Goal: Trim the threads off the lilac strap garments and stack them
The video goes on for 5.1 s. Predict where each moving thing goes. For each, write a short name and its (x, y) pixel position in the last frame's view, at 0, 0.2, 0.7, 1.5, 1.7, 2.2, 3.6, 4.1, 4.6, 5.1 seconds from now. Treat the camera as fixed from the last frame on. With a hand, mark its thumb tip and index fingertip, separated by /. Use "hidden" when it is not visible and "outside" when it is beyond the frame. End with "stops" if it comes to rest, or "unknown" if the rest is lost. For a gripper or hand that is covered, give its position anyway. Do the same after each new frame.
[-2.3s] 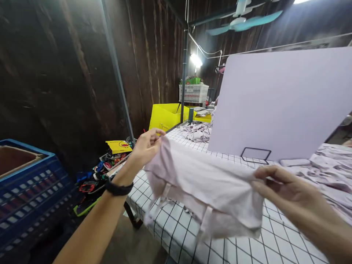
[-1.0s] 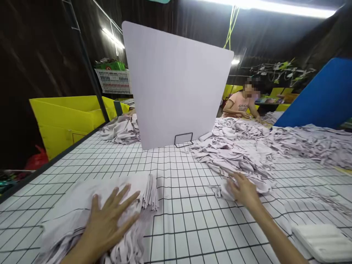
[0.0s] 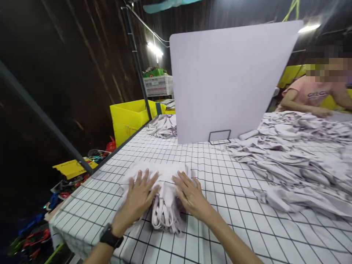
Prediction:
lilac strap garment: (159, 183) (151, 183) stops
lilac strap garment: (300, 200) (300, 200) (303, 200) (272, 228) (275, 215) (281, 224) (260, 195) (291, 213) (295, 233) (265, 219)
left hand: (154, 187)/(155, 174) (159, 183)/(161, 168) (286, 237)/(277, 206) (266, 204)/(265, 210) outside (286, 226)/(281, 217) (261, 148)/(261, 153) (227, 145)/(224, 146) (293, 216)/(282, 221) (298, 191)/(282, 204)
right hand: (175, 190)/(170, 178) (222, 186)/(216, 179) (333, 188)/(314, 187) (295, 208)/(297, 207) (289, 206)/(283, 208) (297, 214)/(295, 204) (279, 208)/(269, 195) (321, 208)/(308, 201) (298, 196)/(288, 181) (292, 212)/(285, 195)

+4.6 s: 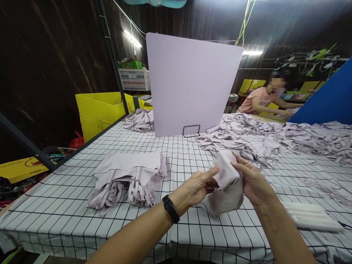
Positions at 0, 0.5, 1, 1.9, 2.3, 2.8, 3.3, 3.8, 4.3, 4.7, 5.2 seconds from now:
lilac strap garment: (227, 183) (213, 179) (210, 171) (214, 178) (239, 179) (226, 184) (224, 189) (219, 180) (228, 191) (218, 189) (223, 201)
left hand: (223, 169)/(220, 177) (224, 152)/(217, 162) (215, 142)/(215, 153) (212, 163)/(201, 144) (193, 164)/(191, 159) (210, 187)/(203, 195) (226, 168)/(224, 181) (226, 166)/(219, 160) (176, 186)/(174, 187) (215, 174)/(219, 159) (232, 172)/(224, 176)
right hand: (228, 159)/(226, 153) (227, 172)/(225, 163) (215, 180)/(214, 181) (234, 165)/(228, 166) (258, 156)/(256, 158) (230, 163)/(231, 165) (222, 186)/(221, 175) (228, 181)/(224, 180) (249, 166)/(248, 171) (220, 162)/(221, 174) (237, 171)/(235, 181)

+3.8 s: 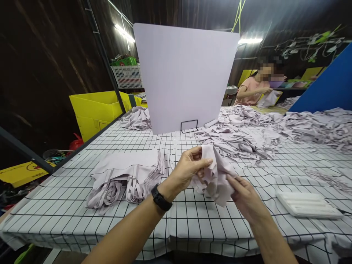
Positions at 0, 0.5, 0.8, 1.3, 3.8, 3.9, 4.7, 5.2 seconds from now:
lilac strap garment: (216, 175) (224, 185) (213, 184) (217, 196) (255, 260) (238, 236) (203, 192) (204, 195)
left hand: (220, 160)/(214, 155) (171, 183)/(171, 184) (210, 168)/(215, 153) (226, 166)/(218, 170) (169, 214)/(175, 211) (173, 192)/(178, 190) (249, 224)/(251, 209) unknown
right hand: (225, 175)/(221, 174) (246, 159)/(245, 164) (214, 157)/(216, 168) (231, 164)/(229, 175) unknown

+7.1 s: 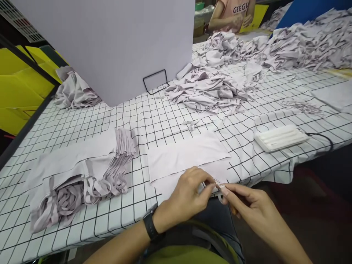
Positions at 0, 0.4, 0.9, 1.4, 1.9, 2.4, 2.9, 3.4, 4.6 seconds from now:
lilac strap garment: (188, 160) (187, 156) (187, 156) (185, 156) (185, 157) (189, 159) (190, 165) (187, 170) (179, 181)
left hand: (213, 183)/(216, 185) (203, 161)/(204, 164) (205, 160)/(205, 164) (205, 161)/(202, 169) (205, 160)/(201, 169) (205, 166)/(204, 168) (178, 183)/(181, 179) (181, 190)/(180, 185) (194, 252)/(199, 249)
right hand: (220, 189)/(216, 195) (215, 166)/(213, 180) (203, 159)/(207, 172) (202, 160)/(211, 171) (204, 158)/(211, 170) (221, 176)/(224, 182) (175, 211)/(179, 215) outside (193, 248)/(195, 255)

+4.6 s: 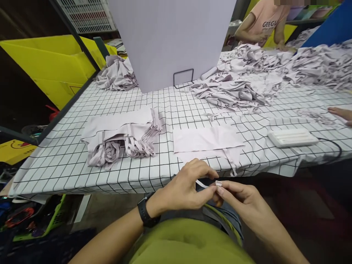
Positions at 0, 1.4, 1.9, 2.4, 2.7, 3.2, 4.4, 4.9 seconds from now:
lilac strap garment: (207, 144) (208, 141) (206, 140) (207, 140) (208, 140) (208, 145) (78, 154) (115, 120)
left hand: (215, 188)/(220, 185) (195, 147)/(194, 152) (195, 146)/(193, 153) (194, 147)/(192, 154) (193, 149)/(191, 155) (178, 133)/(180, 129) (6, 149)/(21, 142) (82, 121)/(89, 117)
right hand: (214, 187)/(212, 197) (196, 147)/(198, 158) (194, 143)/(203, 155) (196, 144)/(203, 154) (196, 148)/(200, 163) (228, 127)/(233, 128) unknown

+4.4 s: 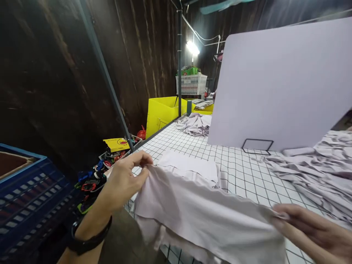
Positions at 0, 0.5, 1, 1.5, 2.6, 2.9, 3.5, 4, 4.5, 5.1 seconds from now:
lilac strap garment: (206, 220) (190, 163) (193, 169) stops
left hand: (147, 168)/(153, 166) (163, 151)/(168, 149) (185, 158)/(188, 157) (302, 216)/(313, 222) outside/(342, 226) outside/(347, 218) (279, 209)/(292, 196) (308, 217)/(289, 217) (348, 226)/(325, 252) unknown

